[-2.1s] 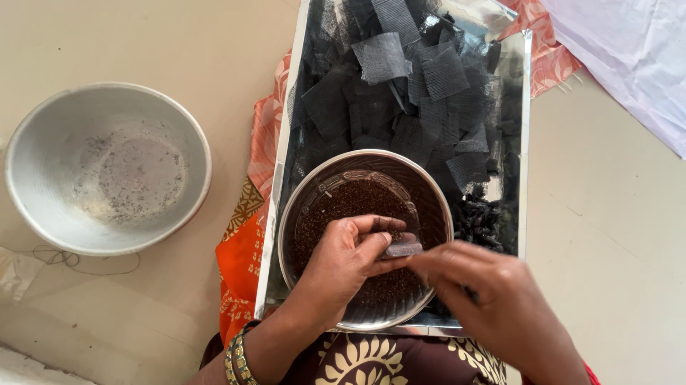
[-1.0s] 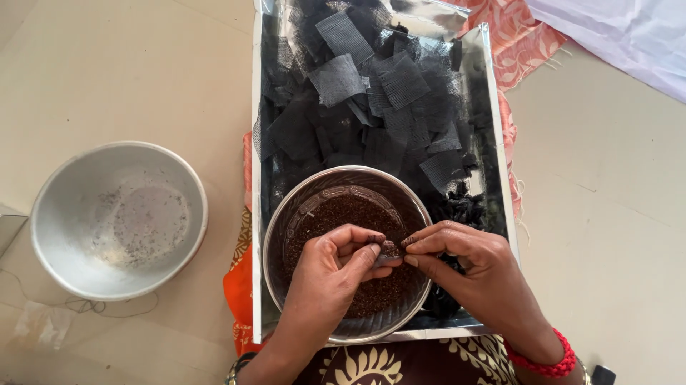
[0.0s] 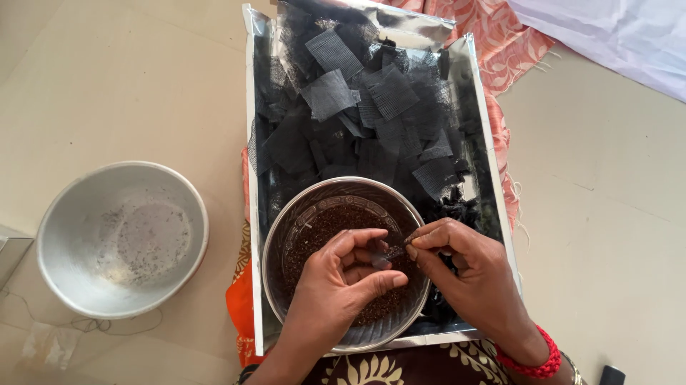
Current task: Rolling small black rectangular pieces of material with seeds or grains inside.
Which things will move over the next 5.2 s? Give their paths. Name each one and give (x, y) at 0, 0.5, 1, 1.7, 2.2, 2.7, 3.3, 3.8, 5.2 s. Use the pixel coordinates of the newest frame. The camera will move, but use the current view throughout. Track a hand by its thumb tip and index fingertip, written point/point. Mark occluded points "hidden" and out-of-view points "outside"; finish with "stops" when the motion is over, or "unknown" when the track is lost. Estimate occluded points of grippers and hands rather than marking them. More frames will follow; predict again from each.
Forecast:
black fabric square: (388, 255) (392, 253) (394, 256) (403, 259) (402, 257) (398, 258) (395, 270) (402, 270) (407, 274)
left hand: (398, 275)/(389, 239) (380, 258)/(386, 252) (390, 264)/(390, 252) (395, 264)/(396, 252) (394, 262)/(395, 253) (396, 265)/(398, 258) (391, 266)/(389, 258) (400, 272)/(398, 269) (403, 280)/(397, 272)
right hand: (416, 254)/(420, 247) (407, 260)/(408, 248) (405, 259)/(401, 249) (412, 263)/(408, 253) (414, 258)/(407, 252) (407, 261)/(403, 255) (404, 276)/(399, 264) (420, 285)/(410, 263) (416, 269)/(415, 283)

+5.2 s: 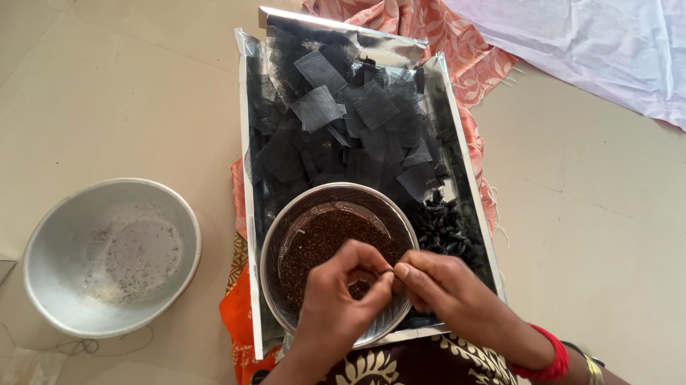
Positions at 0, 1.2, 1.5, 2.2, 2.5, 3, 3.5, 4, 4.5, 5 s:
black fabric square: (394, 274) (404, 286) (388, 274) (420, 292) hidden hidden hidden hidden hidden hidden
black fabric square: (418, 181) (418, 181) (418, 181) (418, 181) (418, 181) (399, 187) (356, 251) (353, 245) (369, 264) (367, 265)
left hand: (391, 280)/(385, 272) (401, 298)/(397, 292) (386, 278)/(380, 267) (413, 305)/(412, 289) (375, 266)/(383, 264) (352, 244)/(366, 238) (343, 245)/(353, 242) (351, 251)/(348, 225) (365, 255)/(382, 254) (366, 258)/(384, 256)
right hand: (403, 269)/(403, 283) (414, 285)/(421, 308) (408, 303)/(390, 256) (429, 296)/(437, 304) (433, 237)/(439, 216) (417, 214)/(415, 202) (389, 290)/(376, 267) (394, 298)/(380, 283) (387, 266)/(378, 252) (391, 265)/(377, 251)

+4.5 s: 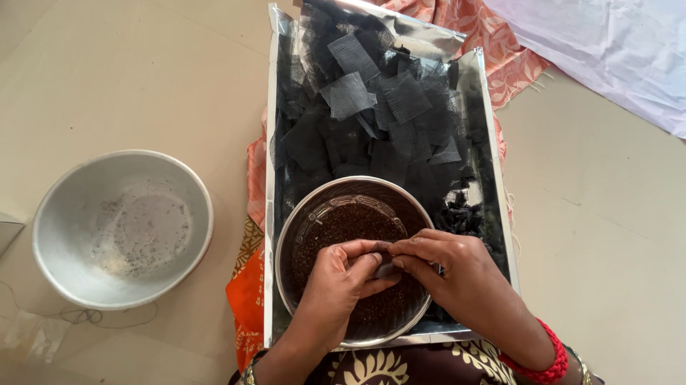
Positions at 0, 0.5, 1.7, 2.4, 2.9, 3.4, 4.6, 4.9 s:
black fabric square: (385, 260) (383, 262) (387, 252) (404, 250) (405, 246) (404, 257) (404, 261) (399, 265)
left hand: (377, 251)/(394, 251) (378, 253)/(397, 253) (379, 249)/(397, 250) (389, 254)/(396, 246) (395, 260)/(398, 248) (396, 260)/(393, 250) (394, 258)/(391, 252) (389, 259)/(387, 252)
right hand: (401, 264)/(392, 248) (405, 262)/(391, 248) (406, 265)/(400, 252) (420, 259)/(415, 249) (411, 260)/(412, 241) (407, 263)/(403, 251) (411, 265)/(402, 257) (405, 287)/(392, 252)

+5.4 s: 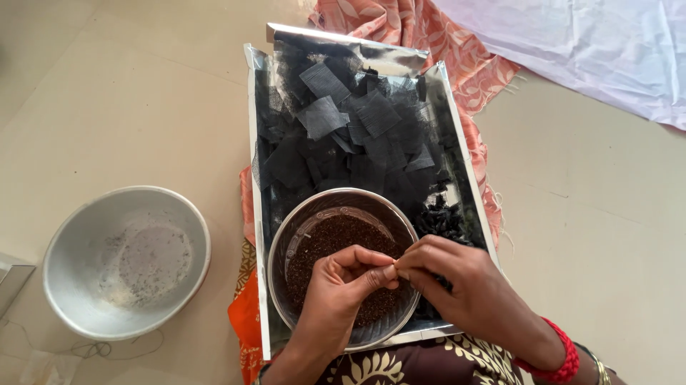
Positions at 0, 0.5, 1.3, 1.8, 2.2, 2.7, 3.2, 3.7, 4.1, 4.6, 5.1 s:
black fabric square: (398, 271) (391, 267) (408, 277) (388, 279) (406, 281) (389, 274) (410, 284) (426, 293) hidden hidden hidden
black fabric square: hidden hidden hidden hidden hidden hidden hidden hidden hidden (373, 172) (365, 233)
left hand: (390, 271)/(392, 265) (387, 268)/(383, 260) (408, 287)/(399, 281) (387, 272)/(384, 266) (401, 282)/(393, 281) (388, 270)/(373, 260) (401, 286)/(393, 283) (419, 300)/(408, 291) (378, 264)/(387, 262) (369, 258)/(376, 257) (362, 240)/(369, 235)
right hand: (407, 276)/(401, 268) (403, 281)/(391, 259) (414, 278)/(422, 299) (418, 302)/(393, 259) (410, 292)/(415, 291) (416, 275)/(412, 243) (412, 298)/(414, 292) (432, 291)/(444, 323) (431, 234)/(442, 231) (382, 167)/(386, 157) (386, 239)/(382, 224)

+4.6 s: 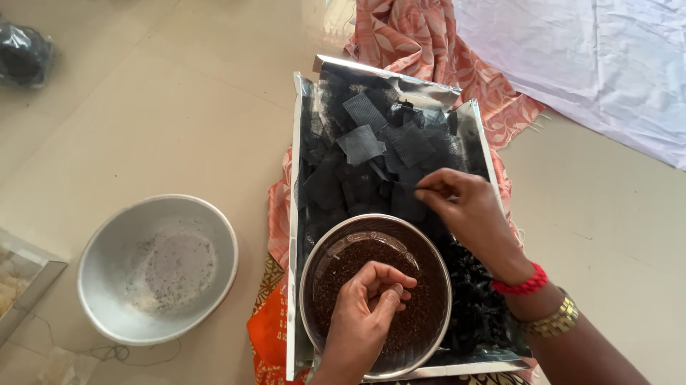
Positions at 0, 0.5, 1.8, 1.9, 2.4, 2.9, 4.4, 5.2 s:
black fabric square: (408, 201) (399, 260) (411, 285) (411, 285) (411, 286) (412, 287) (424, 303) (419, 288)
left hand: (402, 285)/(408, 286) (396, 267)/(402, 263) (403, 281)/(424, 282) (403, 282)/(421, 283) (403, 282)/(422, 284) (403, 282)/(422, 285) (419, 293)/(436, 300) (406, 282)/(414, 273)
right hand: (418, 197)/(422, 187) (420, 269)/(416, 253) (431, 289)/(415, 274) (430, 288)/(416, 274) (428, 289)/(417, 276) (435, 289)/(423, 276) (439, 292)/(425, 275) (433, 283)/(422, 266)

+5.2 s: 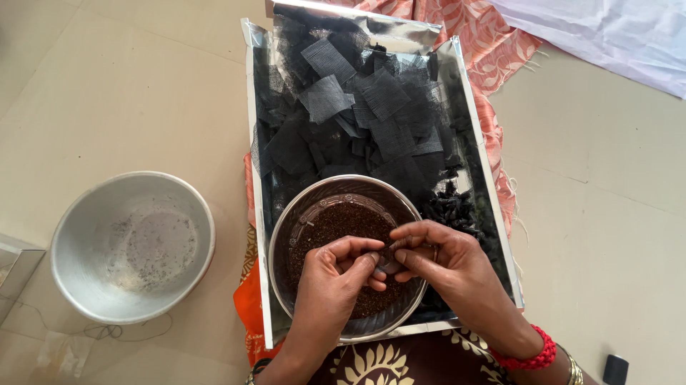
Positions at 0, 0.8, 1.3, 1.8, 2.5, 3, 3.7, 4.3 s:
black fabric square: (389, 261) (387, 257) (393, 250) (392, 255) (398, 252) (395, 258) (404, 258) (395, 265)
left hand: (374, 256)/(384, 246) (378, 255)/(391, 250) (382, 254)/(387, 245) (390, 259)/(393, 248) (387, 259)/(394, 252) (388, 258)/(394, 250) (400, 272)/(404, 254) (388, 265)/(395, 260)
right hand: (403, 255)/(391, 238) (407, 261)/(402, 252) (412, 253)/(400, 247) (403, 258)/(396, 245) (413, 250)/(400, 243) (404, 258)/(396, 253) (412, 258)/(408, 254) (414, 286)/(397, 252)

